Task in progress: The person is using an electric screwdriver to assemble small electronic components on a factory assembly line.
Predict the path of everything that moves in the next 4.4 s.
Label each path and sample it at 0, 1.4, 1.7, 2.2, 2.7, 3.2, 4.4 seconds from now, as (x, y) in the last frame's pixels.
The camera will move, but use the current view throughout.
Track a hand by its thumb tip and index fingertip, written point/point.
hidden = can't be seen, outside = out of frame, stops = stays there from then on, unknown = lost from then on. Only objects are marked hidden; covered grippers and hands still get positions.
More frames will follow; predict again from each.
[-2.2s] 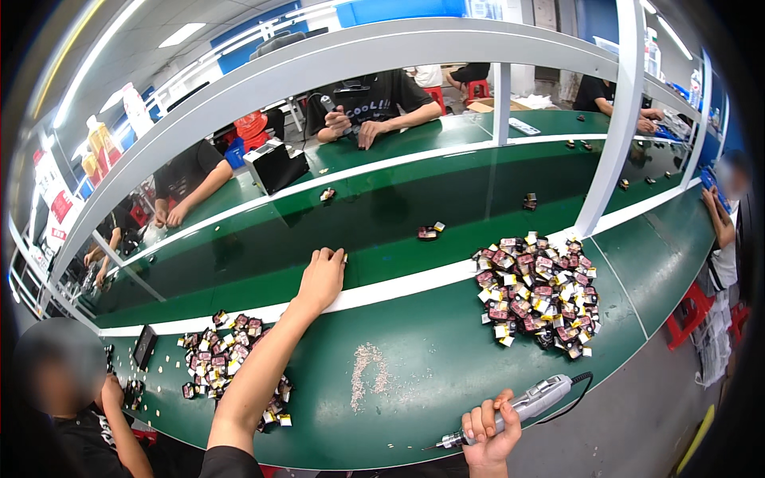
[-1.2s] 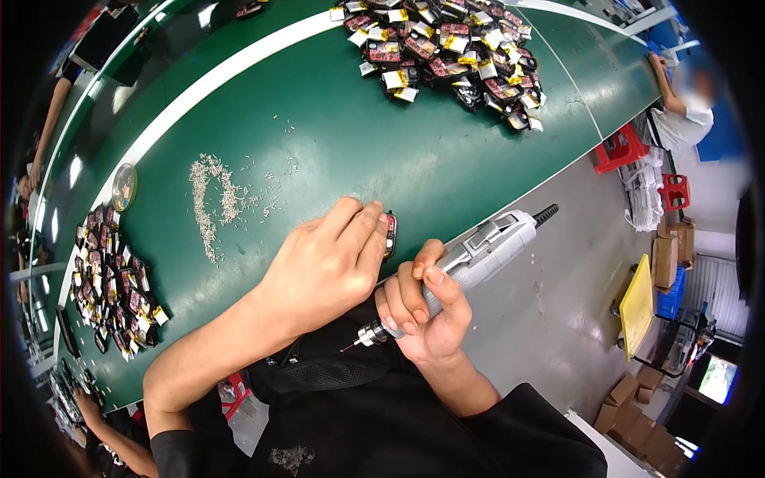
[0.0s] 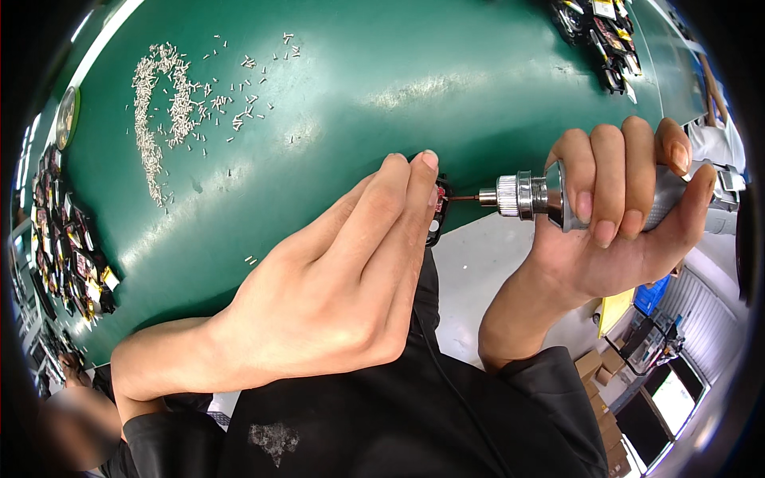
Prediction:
silver electric screwdriver: (622, 197) (613, 192) (609, 188) (605, 199) (715, 200) (693, 381) (567, 183)
small black component with red label: (438, 208) (443, 206) (441, 206) (443, 210) (434, 189) (39, 231) hidden
left hand: (376, 223)/(403, 189) (375, 224)/(408, 189) (373, 222)/(410, 185) (374, 229)/(413, 193) (385, 242)/(413, 187) (63, 251)/(38, 210) (88, 140)/(85, 143)
right hand: (713, 187)/(685, 168) (721, 199)/(690, 163) (716, 192)/(683, 161) (719, 187)/(676, 170) (665, 152)/(611, 150) unknown

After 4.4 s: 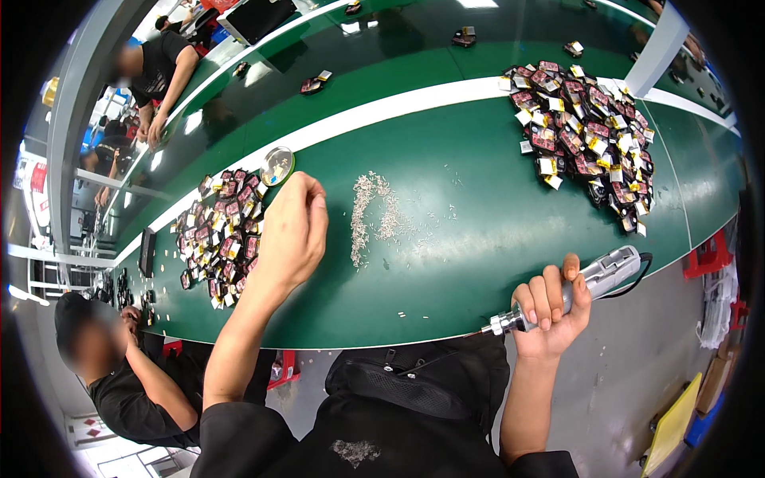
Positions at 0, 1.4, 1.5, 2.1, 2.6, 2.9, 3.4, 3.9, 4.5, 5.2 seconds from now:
silver electric screwdriver: (574, 290) (552, 316) (555, 316) (563, 297) (575, 285) (563, 296) (591, 333) (560, 342) (620, 323) (605, 295)
small black component with red label: (316, 82) (316, 82) (316, 82) (286, 95) (275, 91) (263, 108) (528, 269) (528, 302) (521, 305) (520, 300)
tiny silver screw: hidden (440, 316) (444, 316) (454, 318) (462, 327) (467, 334) (477, 346) (502, 331) (532, 311) hidden
left hand: (322, 198)/(320, 198) (383, 285)/(396, 264) (366, 272)/(379, 248) (297, 103)/(278, 92) (279, 102)/(274, 95) (263, 118)/(262, 107) (490, 280)/(529, 254) (489, 308)/(519, 289) (481, 314)/(505, 294) (479, 314)/(507, 296)
right hand: (583, 273)/(573, 276) (609, 299)/(592, 290) (610, 297)/(594, 289) (569, 276)/(559, 278) (558, 274)/(556, 271) (541, 281)/(538, 279) (578, 325)/(575, 322) (538, 324)/(528, 322) (665, 321)/(635, 309) (650, 283)/(616, 279)

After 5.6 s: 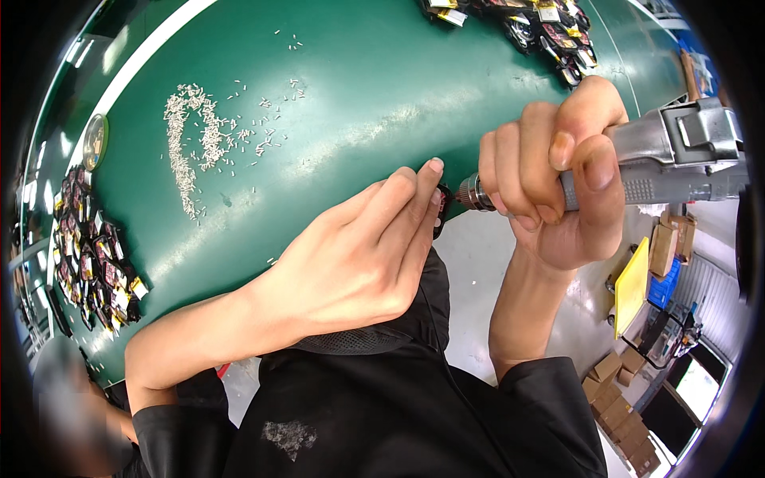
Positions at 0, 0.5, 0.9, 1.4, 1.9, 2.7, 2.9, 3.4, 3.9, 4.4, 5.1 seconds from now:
silver electric screwdriver: (616, 167) (601, 188) (528, 175) (541, 186) (521, 213) (510, 285) (513, 286) (515, 271) (518, 193) (512, 177) (535, 238)
small black component with red label: (440, 209) (190, 209) hidden hidden hidden hidden hidden hidden hidden hidden hidden
small black component with red label: outside outside outside outside outside outside outside outside outside (102, 60) (388, 184)
tiny silver screw: hidden hidden hidden hidden (275, 264) (322, 307) (325, 306) (338, 295) (371, 239) (352, 250) (367, 308)
left hand: (381, 235)/(422, 192) (205, 252)/(179, 207) (92, 236)/(75, 211) (165, 166)/(158, 160) (260, 264)/(255, 263) (302, 299)/(325, 315) (305, 296)/(327, 314) (333, 280)/(344, 279) (63, 143)/(61, 117) (106, 67)/(95, 61) (354, 217)/(395, 174)
right hand: (613, 159)/(565, 153) (649, 182)/(624, 166) (561, 147)/(539, 150) (564, 159)/(546, 163) (591, 167)/(564, 172) (644, 247)/(608, 248) (646, 254)/(611, 257) (639, 246)/(602, 241) (554, 150)/(537, 157) (521, 141)/(506, 151) (527, 212)/(517, 216)

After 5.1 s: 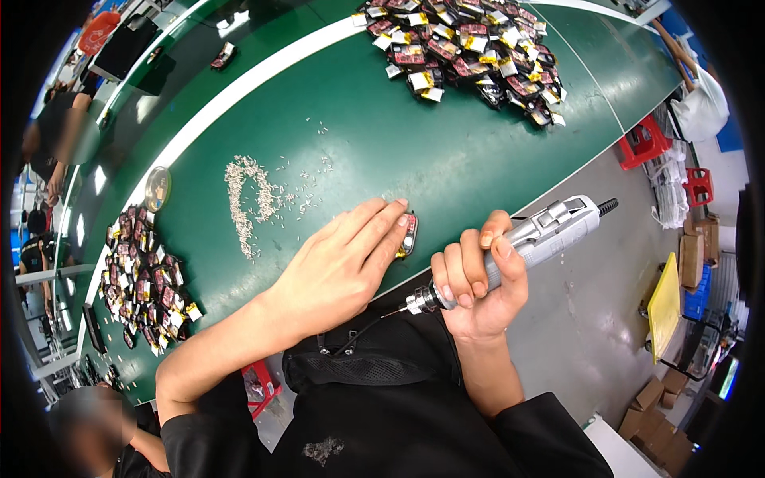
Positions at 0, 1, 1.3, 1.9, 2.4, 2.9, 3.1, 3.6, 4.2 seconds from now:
silver electric screwdriver: (508, 256) (495, 262) (532, 229) (490, 209) (502, 211) (486, 209) (480, 213) (486, 211) (485, 219)
small black component with red label: (406, 234) (418, 256) (421, 258) (433, 255) (440, 240) (105, 273) hidden hidden hidden
tiny silver screw: (382, 317) (415, 267) (425, 251) hidden hidden hidden hidden hidden hidden
left hand: (376, 256)/(402, 222) (385, 277)/(404, 240) (384, 276)/(401, 245) (384, 285)/(403, 249) (398, 287)/(399, 249) (146, 285)/(127, 257) (203, 215)/(195, 186) (222, 168)/(218, 167) (231, 227)/(224, 227)
right hand: (499, 237)/(491, 241) (480, 259)/(474, 256) (604, 196)/(558, 199) (539, 169)/(500, 189) (519, 205)/(512, 197) (503, 180)/(491, 188) (492, 182)/(482, 192) (497, 190)/(484, 200) (503, 186)/(489, 196)

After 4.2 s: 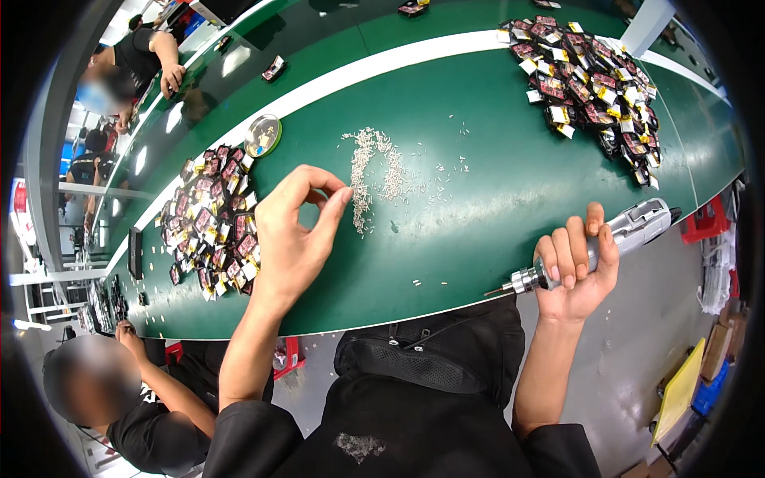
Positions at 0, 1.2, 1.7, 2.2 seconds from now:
silver electric screwdriver: (588, 250) (575, 305) (584, 269) (578, 253)
small black component with red label: (274, 68) (274, 68) (274, 68) (234, 96)
tiny silver screw: (353, 189) (461, 311) (458, 286) (471, 282)
left hand: (343, 192)/(336, 189) (452, 306)/(448, 312) (377, 257)/(389, 226) (239, 102)/(223, 98)
right hand: (609, 224)/(597, 230) (654, 282)/(625, 280) (642, 243)/(622, 245) (601, 223)/(588, 229)

